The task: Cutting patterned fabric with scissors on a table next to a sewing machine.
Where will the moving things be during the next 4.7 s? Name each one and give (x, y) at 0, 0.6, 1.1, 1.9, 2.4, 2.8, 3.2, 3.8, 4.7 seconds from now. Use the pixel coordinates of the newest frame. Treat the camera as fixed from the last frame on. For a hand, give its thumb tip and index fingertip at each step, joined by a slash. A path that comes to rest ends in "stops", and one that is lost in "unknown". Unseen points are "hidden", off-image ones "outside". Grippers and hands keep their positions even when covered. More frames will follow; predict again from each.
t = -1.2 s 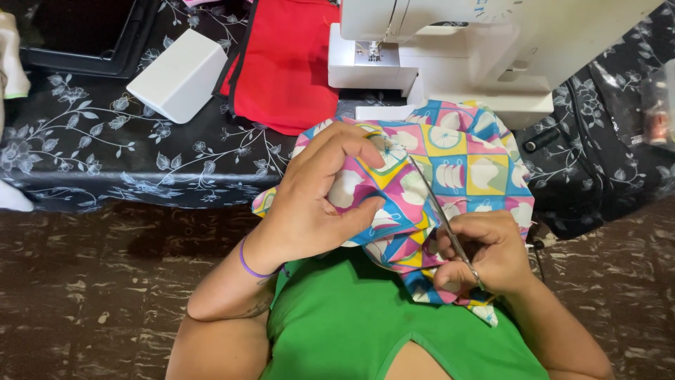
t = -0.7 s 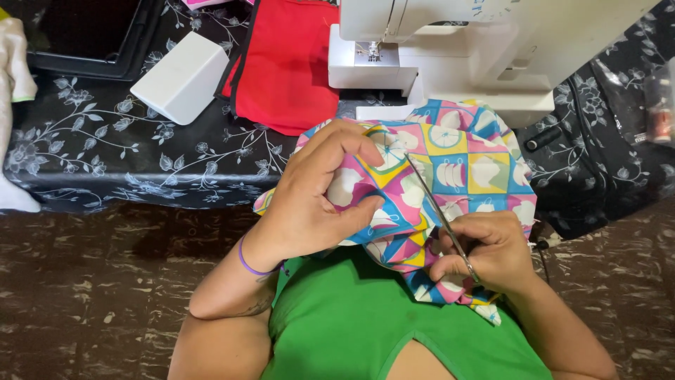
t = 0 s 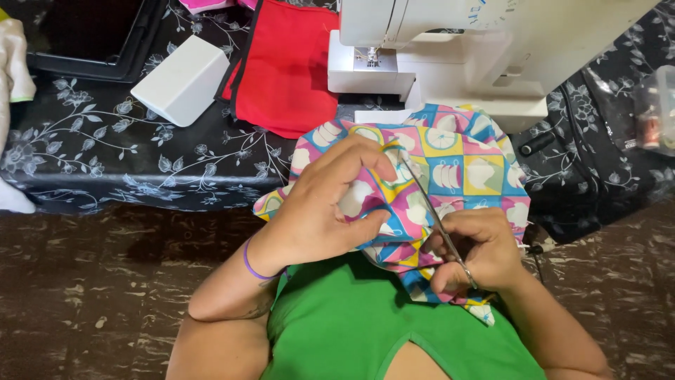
metal scissors: (440, 226) (435, 222) (432, 222) (433, 220) (563, 172) (580, 191) (551, 152) (576, 145) (576, 145)
colorful patterned fabric: (422, 197) (416, 197) (414, 197) (416, 199) (429, 198) (451, 188) (449, 189) (436, 191) (456, 190)
left hand: (380, 209)/(388, 180) (380, 217)/(388, 189) (376, 218)/(390, 188) (379, 218)/(394, 185) (383, 201)/(385, 168) (399, 224)/(396, 157) (397, 234)/(399, 161) (389, 231)/(390, 171) (412, 237)/(421, 192)
right hand: (436, 290)/(437, 251) (429, 289)/(431, 244) (427, 287)/(433, 251) (414, 273)/(438, 254) (501, 214)/(539, 200) (549, 206)/(591, 219) (554, 173)/(562, 179) (462, 237)/(454, 214) (586, 161)/(619, 122)

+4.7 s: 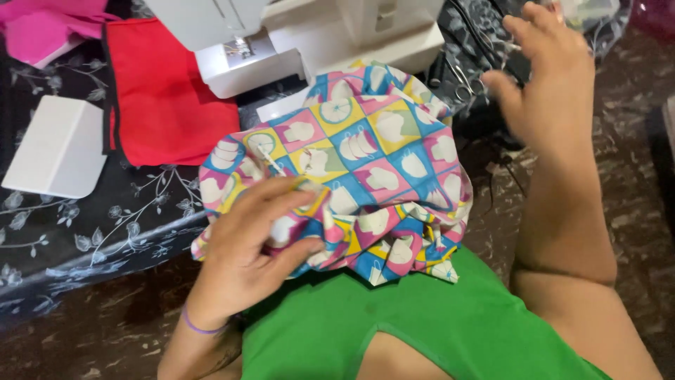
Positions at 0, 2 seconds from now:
colorful patterned fabric: (346, 174) (357, 130)
right hand: (479, 83)/(494, 31) (364, 155)/(378, 168)

